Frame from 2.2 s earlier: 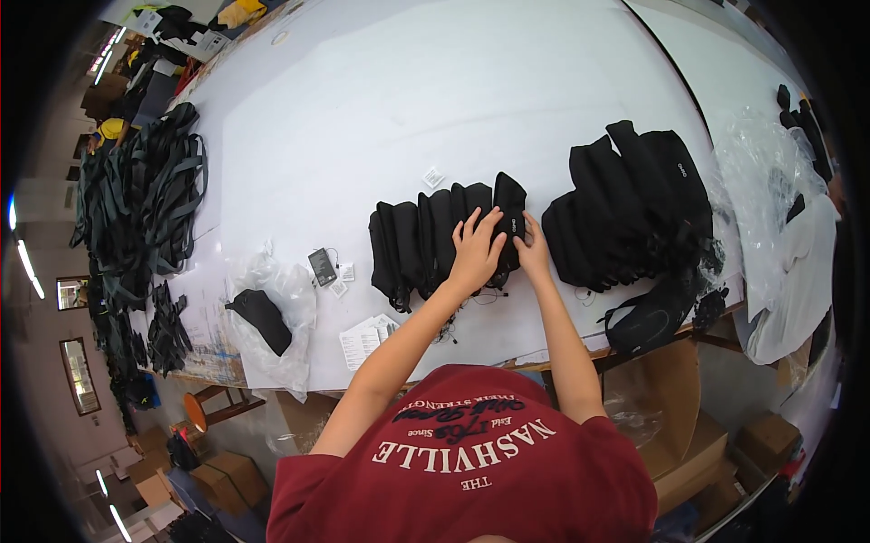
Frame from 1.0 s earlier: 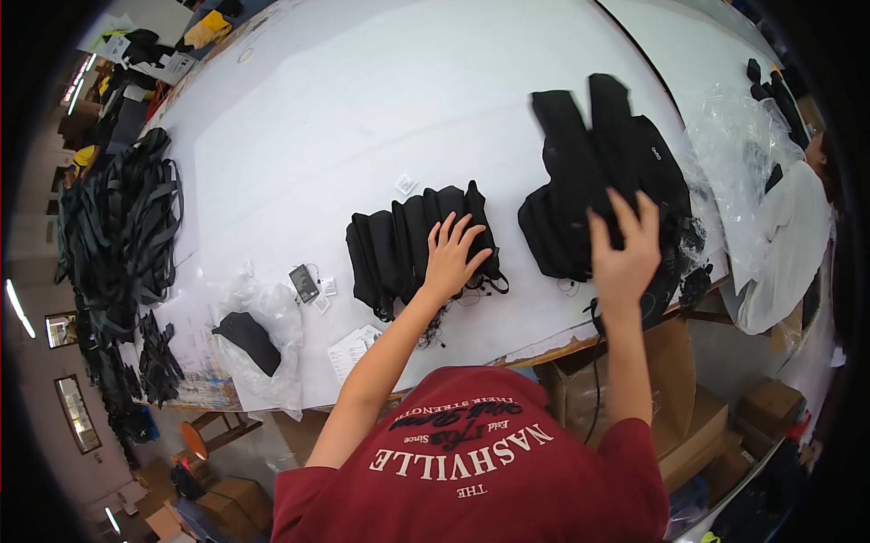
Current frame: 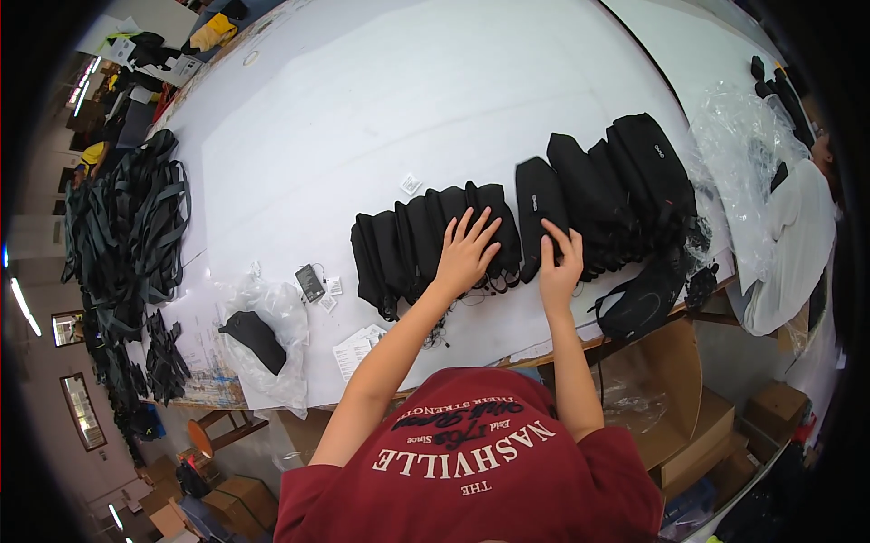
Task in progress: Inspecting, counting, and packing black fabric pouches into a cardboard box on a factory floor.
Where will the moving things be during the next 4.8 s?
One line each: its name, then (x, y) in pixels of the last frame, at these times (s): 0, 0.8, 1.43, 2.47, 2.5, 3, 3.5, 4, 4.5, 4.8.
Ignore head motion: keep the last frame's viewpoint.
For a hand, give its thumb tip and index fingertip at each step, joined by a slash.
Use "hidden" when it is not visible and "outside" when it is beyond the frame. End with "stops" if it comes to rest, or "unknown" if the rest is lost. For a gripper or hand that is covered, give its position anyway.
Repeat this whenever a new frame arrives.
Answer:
bunch of black fabric pouches: (428, 244) (439, 237) (440, 239) (421, 219) (405, 226) (278, 439) (361, 461) (378, 437) (388, 422) (384, 422)
black fabric pouch: (540, 210) (518, 207) hidden hidden hidden hidden hidden hidden hidden hidden
left hand: (496, 247)/(499, 221) (376, 256)/(352, 250) (408, 252)/(371, 243) (397, 226)/(363, 207) (383, 235)/(348, 215) (302, 444)/(281, 445) (383, 467)/(385, 464) (384, 443)/(385, 444) (388, 434)/(387, 444) (391, 430)/(394, 442)
right hand: (543, 239)/(545, 222) (518, 233)/(527, 229) (482, 247)/(513, 218) (474, 225)/(494, 195) (464, 228)/(484, 197) (319, 406)/(317, 383) (380, 436)/(381, 422) (384, 417)/(382, 407) (389, 408)/(381, 393) (388, 407)/(375, 389)

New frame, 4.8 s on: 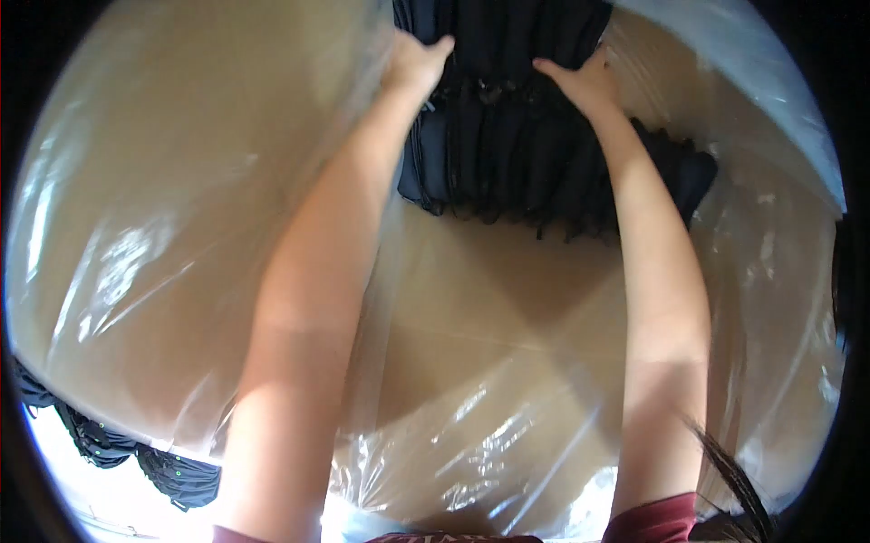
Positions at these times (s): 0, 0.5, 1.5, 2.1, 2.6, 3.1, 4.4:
bunch of black fabric pouches: (500, 38) (670, 149) hidden hidden hidden hidden hidden
black fabric pouch: hidden hidden hidden hidden outside outside (694, 518)
left hand: (454, 41)/(396, 31) (407, 396)/(386, 367) outside outside/(644, 534) outside/(681, 538) (690, 525)/(710, 527) (694, 520)/(718, 518)
right hand: (545, 59)/(602, 43) (583, 457)/(593, 426) outside outside outside outside outside

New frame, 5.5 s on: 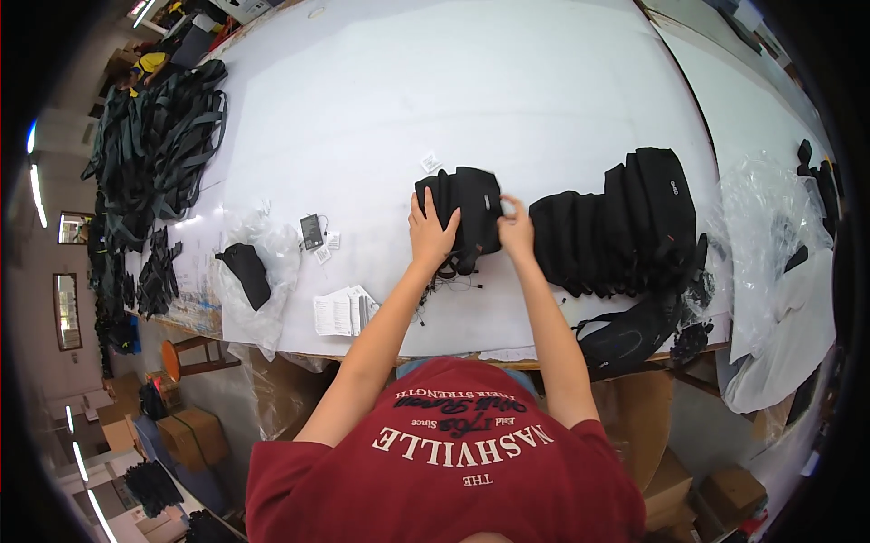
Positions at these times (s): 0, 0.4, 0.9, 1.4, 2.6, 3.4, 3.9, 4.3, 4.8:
bunch of black fabric pouches: (442, 217) (450, 221) (450, 222) (446, 220) (453, 220) (456, 221) stops
black fabric pouch: (546, 238) (546, 238) (508, 217) (489, 212) hidden hidden hidden hidden hidden
black fabric pouch: hidden hidden (551, 226) (554, 220) (518, 217) (515, 223) hidden hidden hidden
black fabric pouch: hidden hidden hidden hidden (632, 189) (711, 186) (529, 216) (516, 215) (519, 218)
left hand: (462, 213)/(424, 188) (481, 225)/(434, 188) (479, 221)/(461, 187) (493, 231)/(499, 206) (527, 232)/(536, 211) (526, 235)/(530, 211) unknown
right hand: (503, 221)/(504, 199) (510, 245)/(511, 220) (513, 227)/(521, 208) (534, 234)/(546, 214) (529, 237)/(533, 221) (689, 213)/(714, 202) (529, 229)/(544, 214) (525, 233)/(519, 222) (613, 212)/(626, 179)

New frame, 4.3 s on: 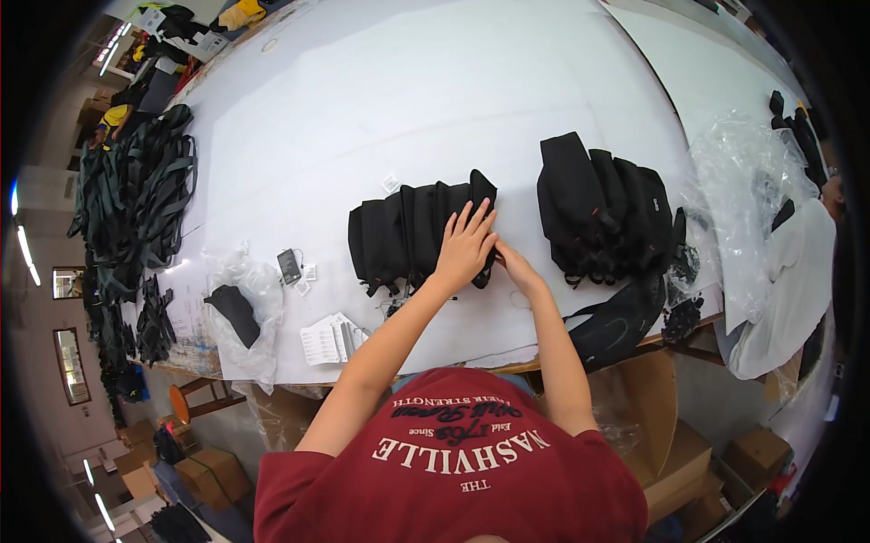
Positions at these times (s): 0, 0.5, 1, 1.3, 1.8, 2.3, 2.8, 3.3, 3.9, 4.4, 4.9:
bunch of black fabric pouches: (421, 233) (428, 232) (428, 232) (428, 232) (428, 232) (440, 234) (451, 229) (453, 227) (480, 219) (323, 270) (280, 444)
black fabric pouch: (572, 181) (583, 175) (502, 217) (502, 223) (502, 223) hidden hidden hidden hidden hidden hidden
black fabric pouch: hidden hidden (586, 197) (585, 184) (552, 170) (528, 215) hidden hidden hidden hidden hidden
left hand: (495, 237)/(496, 213) (489, 239)/(489, 217) (492, 235)/(496, 210) (495, 236)/(499, 210) (492, 237)/(497, 211) (362, 246)/(340, 243) (407, 244)/(380, 213) (421, 235)/(369, 207) (449, 230)/(432, 212) (324, 309)/(301, 281) (309, 458)/(311, 455)
right hand: (496, 238)/(490, 227) (581, 204)/(590, 168) (494, 247)/(508, 219) (562, 215)/(575, 181) (572, 200)/(582, 172) (536, 223)/(532, 213) (524, 243)/(544, 217) (508, 241)/(532, 217) (516, 244)/(530, 224) (432, 239)/(440, 196) (307, 429)/(294, 395)

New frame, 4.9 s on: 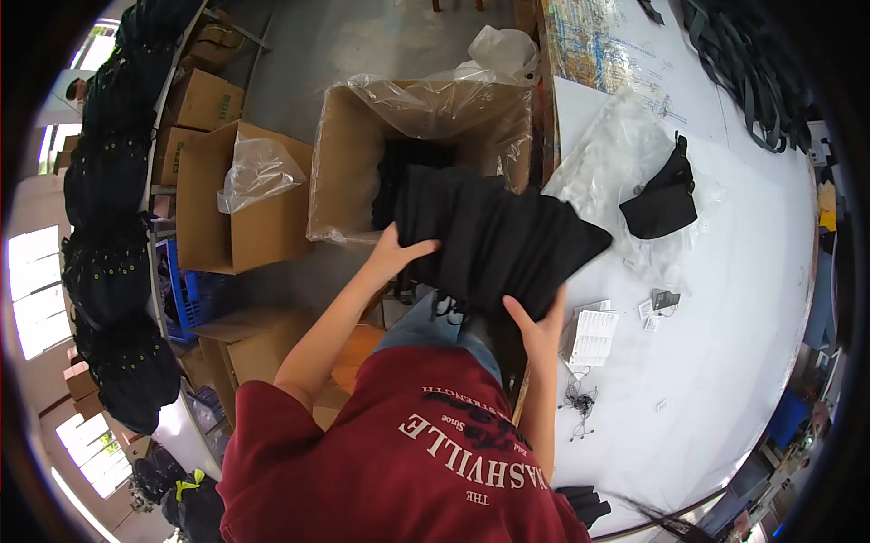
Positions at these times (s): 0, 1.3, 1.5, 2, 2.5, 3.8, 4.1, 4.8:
bunch of black fabric pouches: (489, 242) (472, 185) (479, 183) (476, 167) (473, 169) (481, 139) hidden hidden
left hand: (437, 244)/(427, 220) (458, 174)/(460, 181) (467, 169)/(466, 173) (455, 153)/(446, 156) (453, 160)/(438, 152) (421, 234)/(423, 220) (416, 245)/(422, 220) (480, 262)/(496, 252)
right hand: (508, 300)/(549, 270) (489, 170)/(516, 180) (494, 162)/(519, 167) (489, 158)/(509, 158) (496, 166)/(511, 160) (444, 206)/(441, 202) (489, 199)/(482, 191) (598, 454)/(602, 450)

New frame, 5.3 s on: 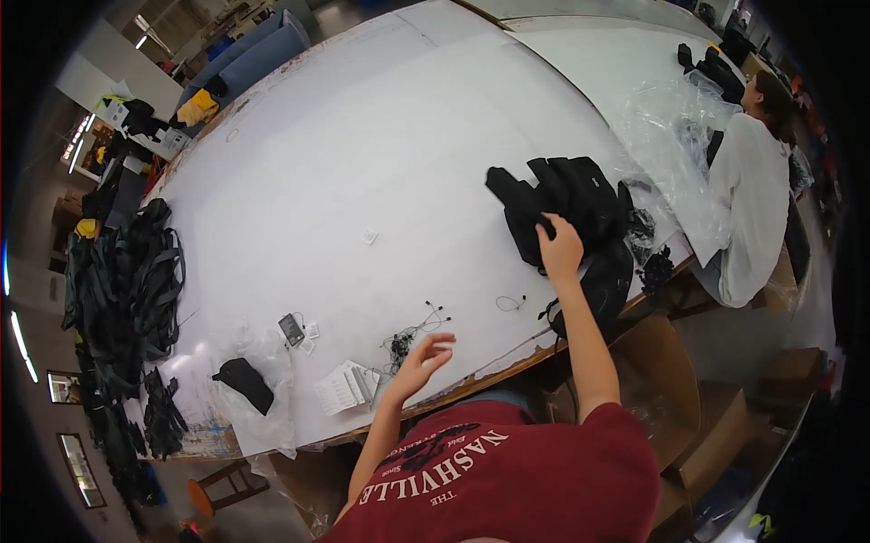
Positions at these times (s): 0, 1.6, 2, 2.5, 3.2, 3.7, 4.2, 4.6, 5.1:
black fabric pouch: (519, 204) (435, 243) stops
black fabric pouch: hidden (531, 206) (474, 227) (479, 238) (474, 220) stops
black fabric pouch: hidden hidden (541, 207) (541, 207) (538, 200) (541, 218) (482, 238) (487, 242) (487, 242)
black fabric pouch: hidden hidden hidden hidden hidden hidden (493, 229) (513, 226) (519, 234)
left hand: (448, 355)/(448, 335) (463, 263)/(429, 241) (466, 257)/(439, 236) (470, 257)/(462, 235) (489, 265)/(478, 242) unknown
right hand: (536, 230)/(543, 218) (538, 253)/(539, 229) (466, 276)/(466, 248) (500, 258)/(493, 245) (527, 220)/(525, 195) (549, 252)/(541, 220) (497, 259)/(506, 238) (532, 237)/(536, 221) (529, 247)/(522, 240)

